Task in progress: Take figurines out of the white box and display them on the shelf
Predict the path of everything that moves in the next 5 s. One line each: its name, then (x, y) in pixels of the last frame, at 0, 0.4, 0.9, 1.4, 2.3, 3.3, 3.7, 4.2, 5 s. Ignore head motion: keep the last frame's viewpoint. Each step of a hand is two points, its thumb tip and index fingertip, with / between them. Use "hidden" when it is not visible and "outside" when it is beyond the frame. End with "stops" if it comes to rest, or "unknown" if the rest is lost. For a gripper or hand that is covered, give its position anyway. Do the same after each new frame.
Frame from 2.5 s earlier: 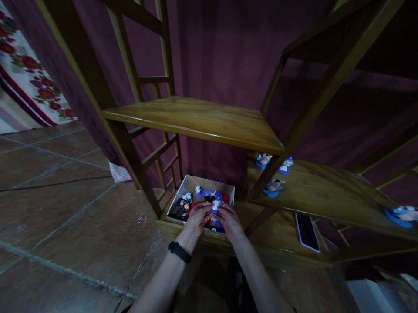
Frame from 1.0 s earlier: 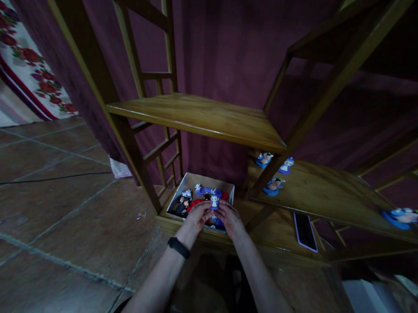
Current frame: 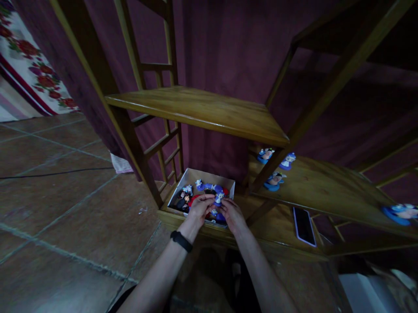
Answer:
left hand: (216, 200)/(214, 197) (217, 201)/(214, 198) (219, 206)/(219, 198) (219, 208)/(223, 198) (217, 211)/(223, 205) (219, 204)/(213, 197) (218, 201)/(212, 196) stops

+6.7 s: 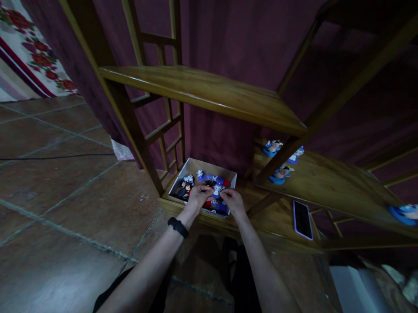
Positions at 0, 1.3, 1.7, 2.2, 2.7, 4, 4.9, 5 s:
left hand: (218, 190)/(213, 191) (214, 194)/(216, 197) (215, 195)/(217, 196) (214, 196)/(217, 197) (214, 196)/(217, 196) (218, 191)/(217, 191) (219, 194)/(222, 184) (219, 193)/(222, 183)
right hand: (221, 193)/(219, 194) (222, 194)/(220, 194) (222, 195)/(220, 196) (222, 195)/(219, 194) (221, 196)/(220, 195) (219, 191)/(216, 191) (224, 188)/(222, 186) (224, 188)/(222, 186)

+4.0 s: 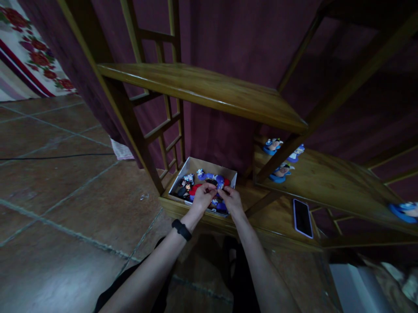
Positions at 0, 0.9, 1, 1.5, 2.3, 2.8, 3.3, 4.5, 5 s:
left hand: (219, 190)/(217, 190) (219, 193)/(222, 182) (219, 192)/(222, 182) (219, 189)/(220, 184) (221, 189)/(217, 188) (216, 190)/(215, 184) (218, 195)/(219, 184) stops

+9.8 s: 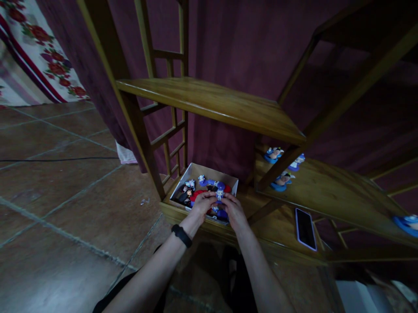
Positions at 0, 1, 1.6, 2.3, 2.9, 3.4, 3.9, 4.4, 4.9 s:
left hand: (221, 198)/(218, 196) (219, 196)/(216, 193) (218, 196)/(217, 193) (215, 203)/(222, 190) (218, 206)/(225, 196) (218, 208)/(225, 197) (218, 194)/(220, 189) stops
right hand: (221, 198)/(221, 195) (219, 196)/(220, 192) (219, 196)/(221, 192) (221, 197)/(222, 192) (223, 200)/(223, 197) (222, 202)/(223, 197) (221, 198)/(222, 189) (220, 201)/(220, 186) (220, 198)/(219, 186)

